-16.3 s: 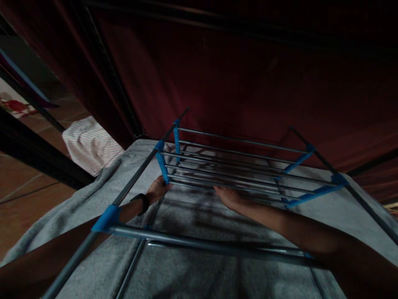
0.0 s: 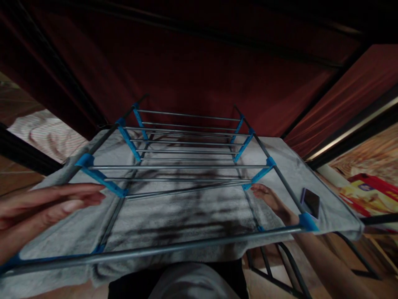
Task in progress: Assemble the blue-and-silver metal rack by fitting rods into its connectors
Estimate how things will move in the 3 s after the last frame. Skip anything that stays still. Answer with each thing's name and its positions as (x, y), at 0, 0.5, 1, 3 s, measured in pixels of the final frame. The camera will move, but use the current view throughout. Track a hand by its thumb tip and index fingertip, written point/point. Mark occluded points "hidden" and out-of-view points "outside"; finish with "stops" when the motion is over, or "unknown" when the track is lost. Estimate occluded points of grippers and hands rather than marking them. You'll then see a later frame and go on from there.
right hand: (256, 193)/(254, 189) (253, 186)/(252, 181) (254, 181)/(251, 179) (252, 181)/(251, 181)

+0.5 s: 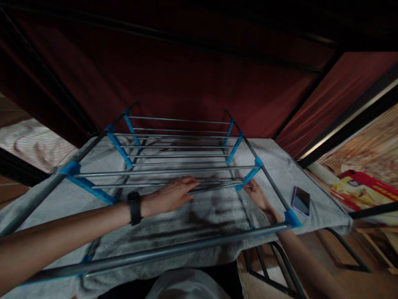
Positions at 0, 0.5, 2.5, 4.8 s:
blue-and-silver metal rack: (183, 173) (181, 168) (176, 170) (184, 176)
thin silver metal rod: (180, 192) (175, 195) (175, 194) (190, 194)
left hand: (190, 197)/(201, 187) (213, 184)/(215, 183) (218, 181)/(217, 184) (114, 199)/(115, 198)
right hand: (243, 187)/(242, 182) (244, 183)/(241, 181) (242, 182)/(242, 182) (190, 195)/(178, 192)

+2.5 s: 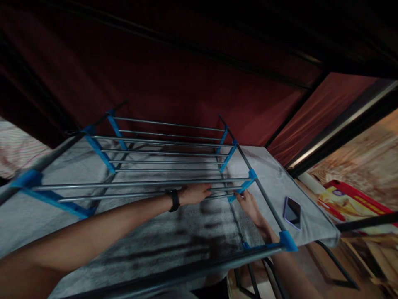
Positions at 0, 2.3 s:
blue-and-silver metal rack: (167, 179) (175, 186)
thin silver metal rod: (165, 204) (181, 204)
left hand: (212, 192)/(211, 195) (92, 212)/(94, 210)
right hand: (237, 193)/(236, 193) (181, 206)/(168, 203)

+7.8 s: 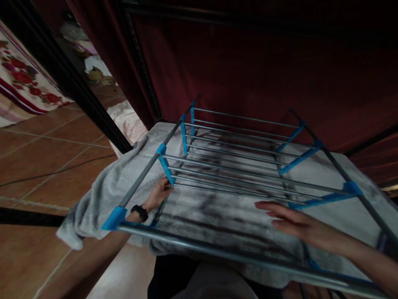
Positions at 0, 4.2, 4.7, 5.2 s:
left hand: (173, 189)/(174, 183) (232, 197)/(244, 195) (239, 196)/(249, 197) unknown
right hand: (277, 222)/(263, 206) (294, 211)/(293, 211) (290, 207)/(288, 205) (290, 207)/(287, 205)

